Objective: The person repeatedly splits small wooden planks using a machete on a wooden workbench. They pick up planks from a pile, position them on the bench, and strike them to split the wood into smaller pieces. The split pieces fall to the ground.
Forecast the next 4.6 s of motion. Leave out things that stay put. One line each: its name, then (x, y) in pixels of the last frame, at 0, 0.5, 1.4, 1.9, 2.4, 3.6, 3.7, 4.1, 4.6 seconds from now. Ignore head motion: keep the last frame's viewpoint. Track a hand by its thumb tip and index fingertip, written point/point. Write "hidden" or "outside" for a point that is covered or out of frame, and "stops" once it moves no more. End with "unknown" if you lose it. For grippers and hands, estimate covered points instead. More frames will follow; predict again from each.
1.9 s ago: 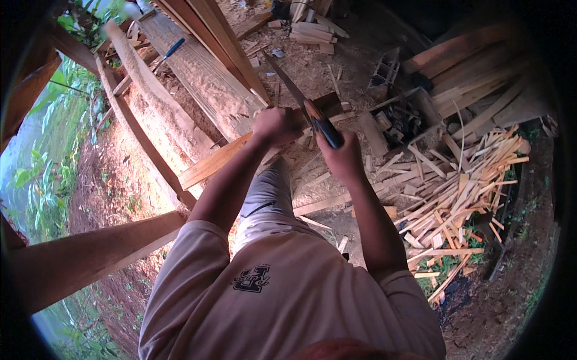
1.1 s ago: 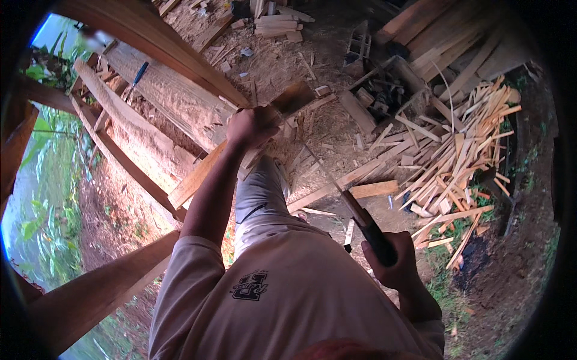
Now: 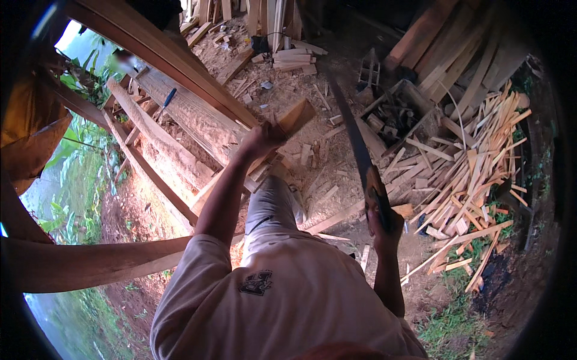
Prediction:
hand saw with black and orange handle: (362, 157) (369, 174) (289, 134) (294, 136) (306, 156) (322, 187) (317, 177) (289, 133) (339, 207)
left hand: (281, 140)/(271, 129) (282, 152)/(275, 135) (284, 150)/(274, 137) (284, 149)/(273, 136) (284, 151)/(274, 134) (283, 146)/(272, 132) (284, 147)/(274, 133) (285, 148)/(274, 134) (282, 138)/(271, 131)
right hand: (369, 211)/(371, 219) (372, 229)/(374, 237) (306, 176)/(311, 182) (313, 182)/(317, 190) (324, 202)/(329, 210) (340, 236)/(348, 244) (333, 222)/(341, 229) (308, 177)/(314, 184) (361, 265)/(369, 267)

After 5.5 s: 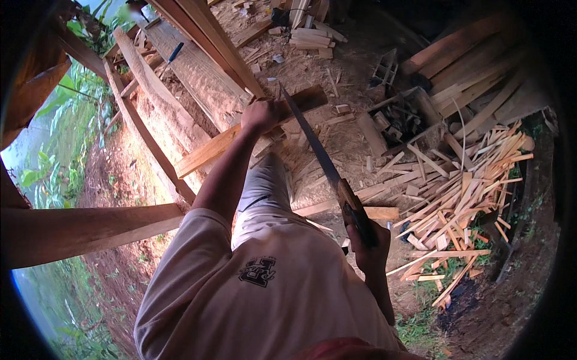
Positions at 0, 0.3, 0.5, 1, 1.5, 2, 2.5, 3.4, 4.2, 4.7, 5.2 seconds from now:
hand saw with black and orange handle: (330, 169) (330, 167) (333, 168) (321, 140) (292, 102) (332, 177) (290, 97) (297, 105) (307, 132) (312, 135) (303, 120)
left hand: (277, 104)/(273, 108) (278, 107)/(275, 110) (277, 106)/(275, 108) (281, 116)/(275, 115) (282, 111)/(278, 112) (278, 112)/(274, 110) (281, 114)/(275, 111) (280, 104)/(272, 109) (278, 120)/(264, 103) (283, 127)/(268, 112) (284, 123)/(266, 109)
right hand: (349, 230)/(354, 229) (353, 227)/(356, 231) (357, 229)/(364, 233) (344, 188)/(352, 195) (309, 147)/(315, 155) (350, 236)/(356, 243) (301, 138)/(308, 147) (311, 146)/(318, 153) (315, 172)/(323, 179) (332, 179)/(339, 187) (320, 161)/(328, 171)

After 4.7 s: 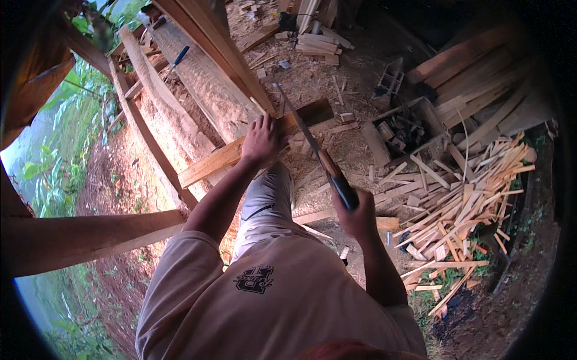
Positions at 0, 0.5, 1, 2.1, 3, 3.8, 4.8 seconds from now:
hand saw with black and orange handle: (317, 149) (309, 133) (316, 151) (310, 131) (302, 119) (305, 122) (307, 134)
right hand: (335, 194)/(342, 202) (324, 175)/(331, 185) (335, 195)/(344, 204) (332, 174)/(339, 187) (318, 156)/(323, 167) (324, 168)/(326, 179) (317, 179)/(324, 186)

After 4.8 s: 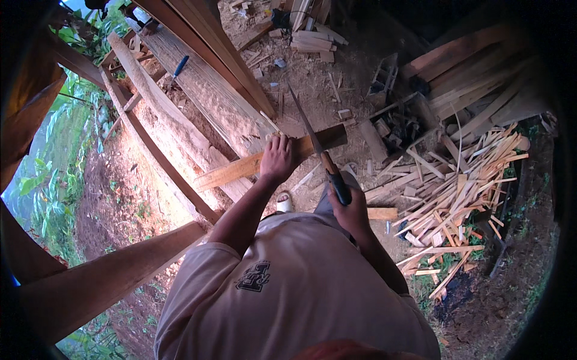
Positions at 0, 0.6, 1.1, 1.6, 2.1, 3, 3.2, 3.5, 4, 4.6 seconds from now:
hand saw with black and orange handle: (318, 148) (343, 179) (327, 156) (315, 136) (326, 150) (342, 166) (306, 123) (309, 129) (337, 163) (340, 176)
right hand: (329, 190)/(335, 195) (365, 240)/(371, 241) (348, 201)/(358, 200) (335, 175)/(342, 181) (343, 185)/(353, 193) (367, 214)/(376, 222) (325, 159)/(333, 166) (330, 170)/(337, 176) (360, 205)/(369, 211) (362, 226)/(372, 232)

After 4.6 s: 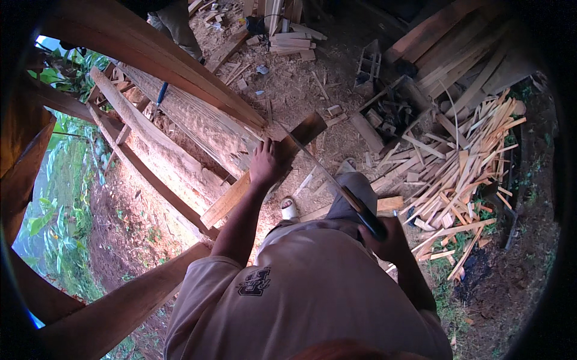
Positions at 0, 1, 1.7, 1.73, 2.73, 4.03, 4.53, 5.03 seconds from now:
hand saw with black and orange handle: (332, 181) (334, 185) (306, 149) (308, 154) (329, 175) (327, 171) (319, 159) (327, 171)
right hand: (360, 228)/(371, 232) (360, 239)/(370, 243) (324, 188)/(333, 186) (329, 198)/(339, 195) (358, 226)/(366, 228) (347, 207)/(362, 211) (342, 201)/(347, 202) (351, 212)/(362, 213)

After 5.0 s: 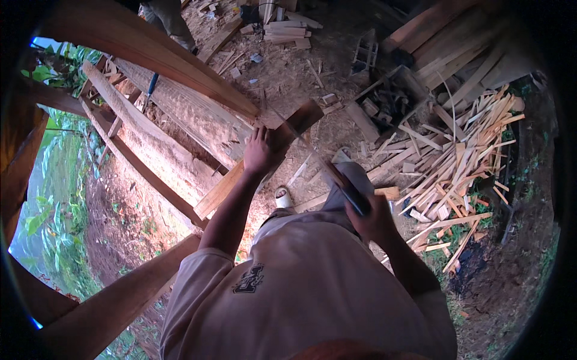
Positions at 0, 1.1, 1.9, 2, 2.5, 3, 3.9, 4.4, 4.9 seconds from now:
hand saw with black and orange handle: (319, 160) (291, 122) (321, 158) (302, 135) (314, 154) (291, 121) (302, 134) (320, 158) (288, 118)
right hand: (344, 203)/(356, 204) (313, 154)/(324, 160) (344, 203)/(355, 205) (319, 167)/(329, 169) (335, 198)/(343, 201) (308, 152)/(318, 154) (324, 169)/(335, 171) (348, 207)/(356, 209) (309, 150)/(321, 158)

